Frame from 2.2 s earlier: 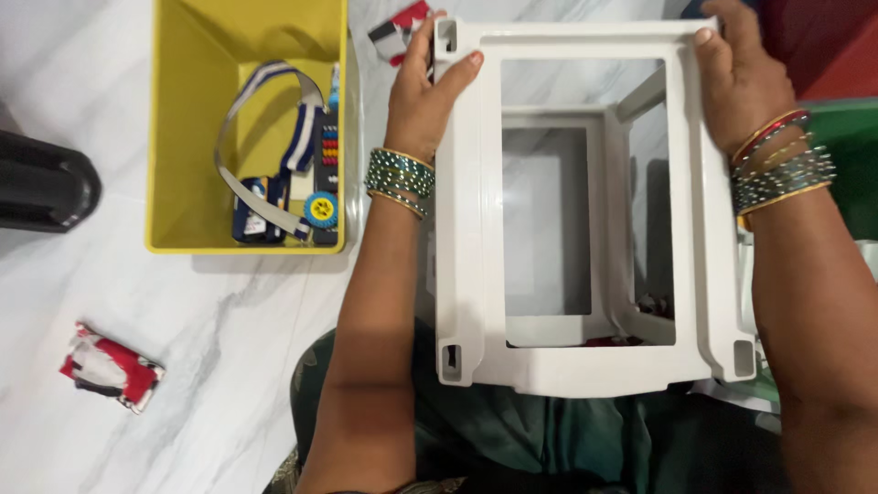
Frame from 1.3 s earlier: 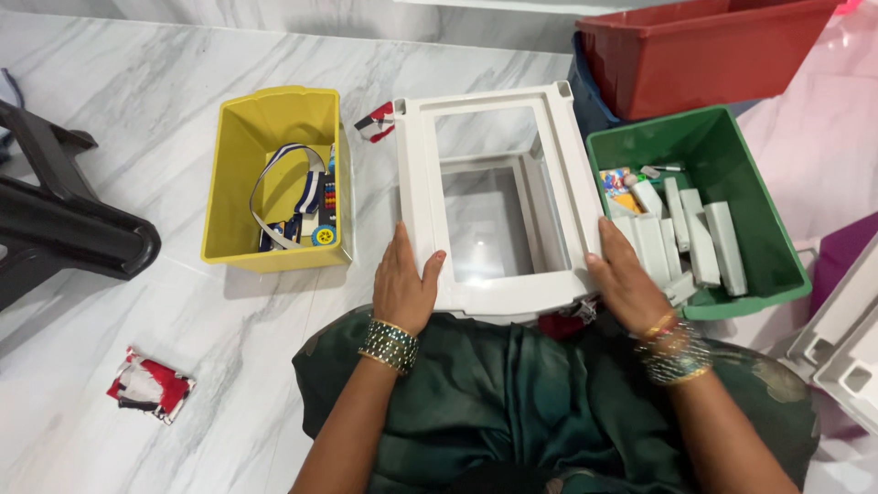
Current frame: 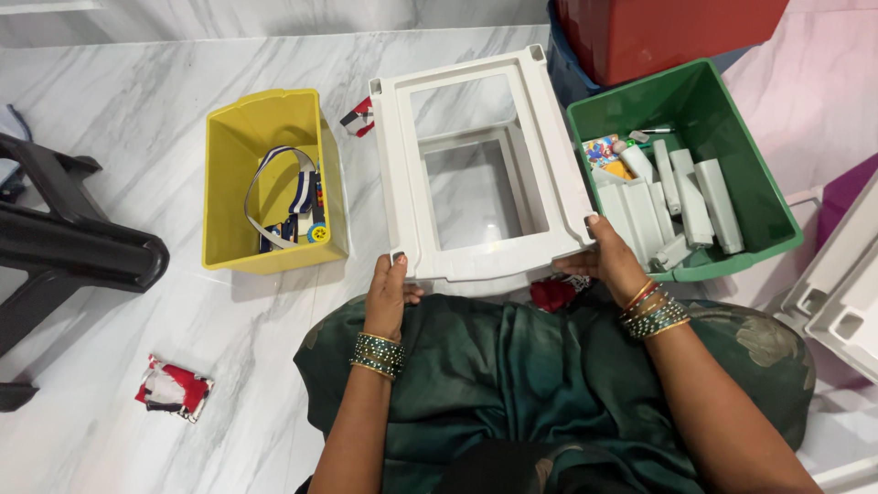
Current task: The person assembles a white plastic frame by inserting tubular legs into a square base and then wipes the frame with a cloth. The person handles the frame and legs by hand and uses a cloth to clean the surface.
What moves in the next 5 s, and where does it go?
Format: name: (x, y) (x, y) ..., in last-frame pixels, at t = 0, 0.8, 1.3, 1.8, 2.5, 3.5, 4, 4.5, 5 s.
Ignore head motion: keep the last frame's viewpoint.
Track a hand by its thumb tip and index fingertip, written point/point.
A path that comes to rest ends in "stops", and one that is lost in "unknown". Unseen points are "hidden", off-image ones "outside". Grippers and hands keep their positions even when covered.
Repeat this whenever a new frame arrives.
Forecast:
white plastic rack frame: (480, 167) (477, 115) (474, 118) (475, 114) (477, 118) stops
left hand: (401, 258)/(409, 263) (398, 206)/(375, 188) (406, 204)/(384, 181) (406, 201)/(383, 177) (397, 201)/(386, 176) (416, 203)/(383, 178) (412, 204)/(379, 176) (390, 207)/(386, 187) (392, 204)/(403, 211)
right hand: (595, 216)/(570, 229) (601, 168)/(593, 156) (575, 179)/(581, 149) (576, 177)/(582, 146) (586, 163)/(567, 162) (581, 169)/(564, 165) (586, 173)/(568, 172) (593, 176)/(574, 176) (581, 171)/(566, 170)

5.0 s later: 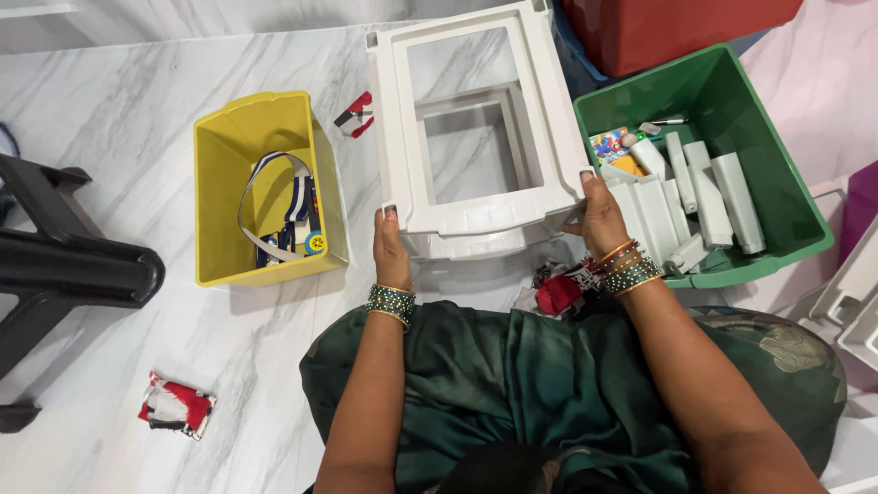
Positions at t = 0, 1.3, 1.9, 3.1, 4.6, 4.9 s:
white plastic rack frame: (477, 123) (493, 179) (494, 173) (493, 175) (474, 115) (470, 123)
left hand: (389, 214)/(401, 220) (396, 105)/(375, 102) (399, 63)/(380, 77) (395, 57)/(382, 75) (428, 227)/(395, 214) (419, 224)/(387, 212)
right hand: (587, 173)/(570, 172) (550, 61)/(549, 88) (535, 14)/(522, 49) (539, 15)/(525, 44) (572, 229)/(588, 191) (563, 251)/(581, 191)

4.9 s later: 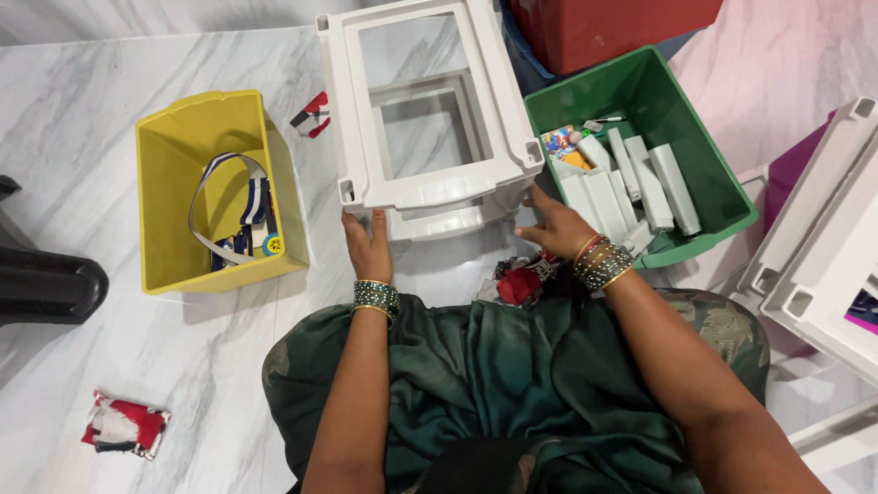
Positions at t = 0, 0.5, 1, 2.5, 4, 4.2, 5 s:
white tubular plastic leg: (675, 189) (675, 189) (675, 189) (669, 181) (556, 81) (548, 78) (538, 95)
left hand: (379, 209)/(348, 200) (388, 227)/(357, 221) (414, 261)/(386, 253) (429, 270)/(416, 259) (542, 136)/(538, 89) (539, 134)/(534, 94) (536, 137)/(532, 95)
right hand: (519, 232)/(535, 176) (533, 225)/(537, 193) (591, 248)/(591, 230) (643, 186)/(652, 195) (554, 122)/(562, 57) (548, 120)/(555, 63) (541, 135)/(543, 84)

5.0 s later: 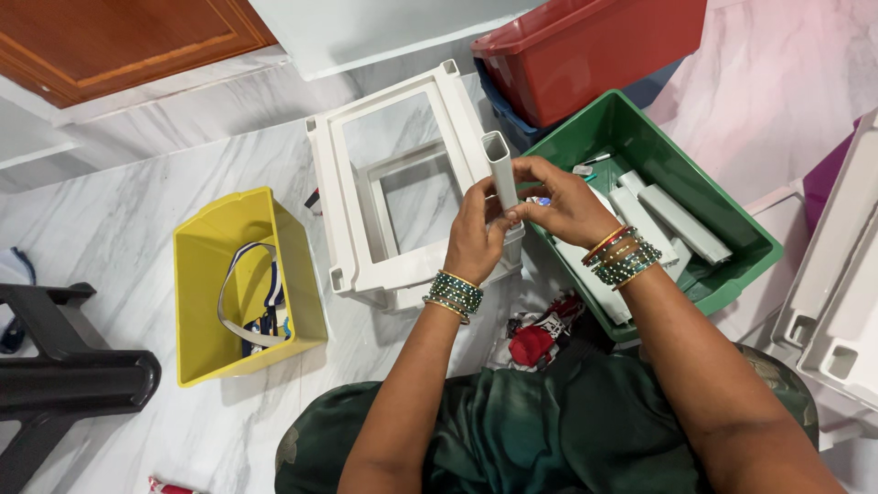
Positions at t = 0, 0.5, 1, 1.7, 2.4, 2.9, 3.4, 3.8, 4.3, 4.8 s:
left hand: (509, 214)/(497, 177) (506, 220)/(496, 179) (506, 222)/(493, 181) (505, 225)/(493, 184) (485, 235)/(479, 196) (510, 231)/(500, 197) (515, 232)/(500, 200) (504, 230)/(498, 201) (511, 234)/(501, 203) (504, 234)/(493, 203)
right hand: (511, 215)/(505, 166) (503, 210)/(506, 156) (503, 216)/(511, 171) (494, 209)/(496, 166) (578, 176)/(580, 145) (504, 222)/(510, 182) (499, 228)/(509, 197) (497, 229)/(509, 191) (497, 225)/(506, 191) (490, 230)/(498, 195)

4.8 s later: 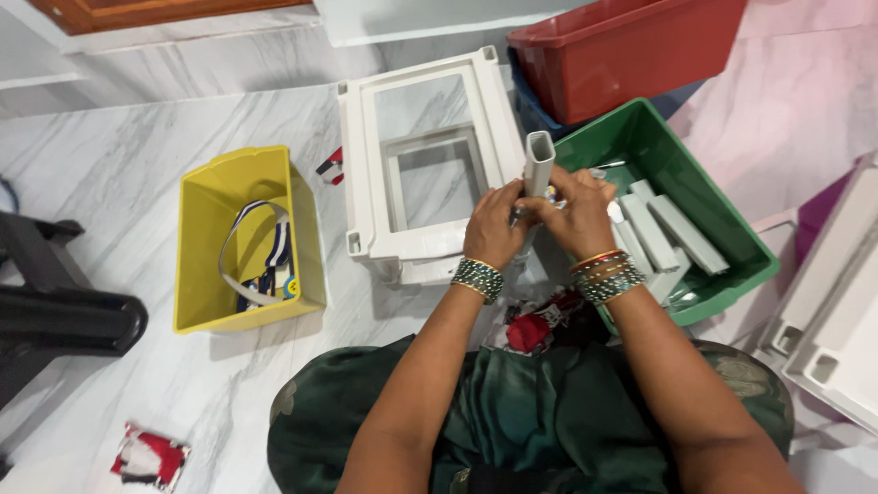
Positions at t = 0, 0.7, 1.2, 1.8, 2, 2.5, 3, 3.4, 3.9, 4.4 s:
white tubular plastic leg: (687, 235) (698, 233) (657, 154) (650, 207) (620, 232) (542, 245) (317, 200) (313, 183) (316, 181) (307, 186)
left hand: (526, 213)/(520, 181) (553, 225)/(532, 186) (545, 220)/(526, 180) (547, 276)/(550, 259) (535, 282)/(536, 267) (470, 290)/(479, 274) (304, 235)/(307, 221) (334, 239)/(321, 221) (346, 238)/(330, 215) (350, 239)/(328, 213)
right hand: (515, 206)/(528, 172) (654, 251)/(670, 245) (650, 197)/(621, 165) (617, 252)/(603, 190) (586, 272)/(583, 217) (524, 285)/(518, 234) (352, 222)/(349, 182) (346, 206)/(348, 173) (344, 209)/(344, 167) (329, 223)/(328, 167)

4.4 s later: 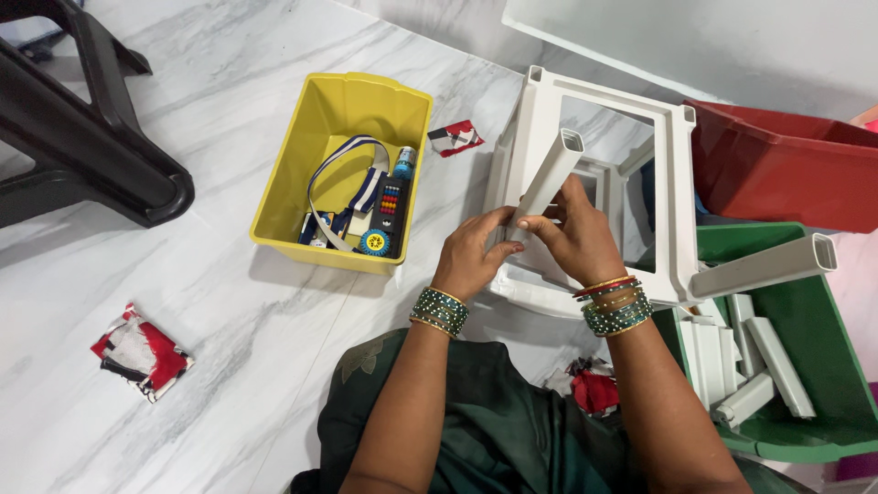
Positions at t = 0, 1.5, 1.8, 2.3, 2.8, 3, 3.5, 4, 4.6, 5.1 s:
white tubular plastic leg: (546, 184) (545, 198) (548, 198) (548, 201) (549, 208) (546, 205) (549, 210) (546, 214) (547, 207) (548, 218)
right hand: (520, 223)/(547, 169) (525, 220)/(548, 175) (527, 223)/(548, 179) (531, 150)/(557, 155) (534, 164)/(558, 172) (533, 162)/(556, 168) (536, 169)/(560, 175) stops

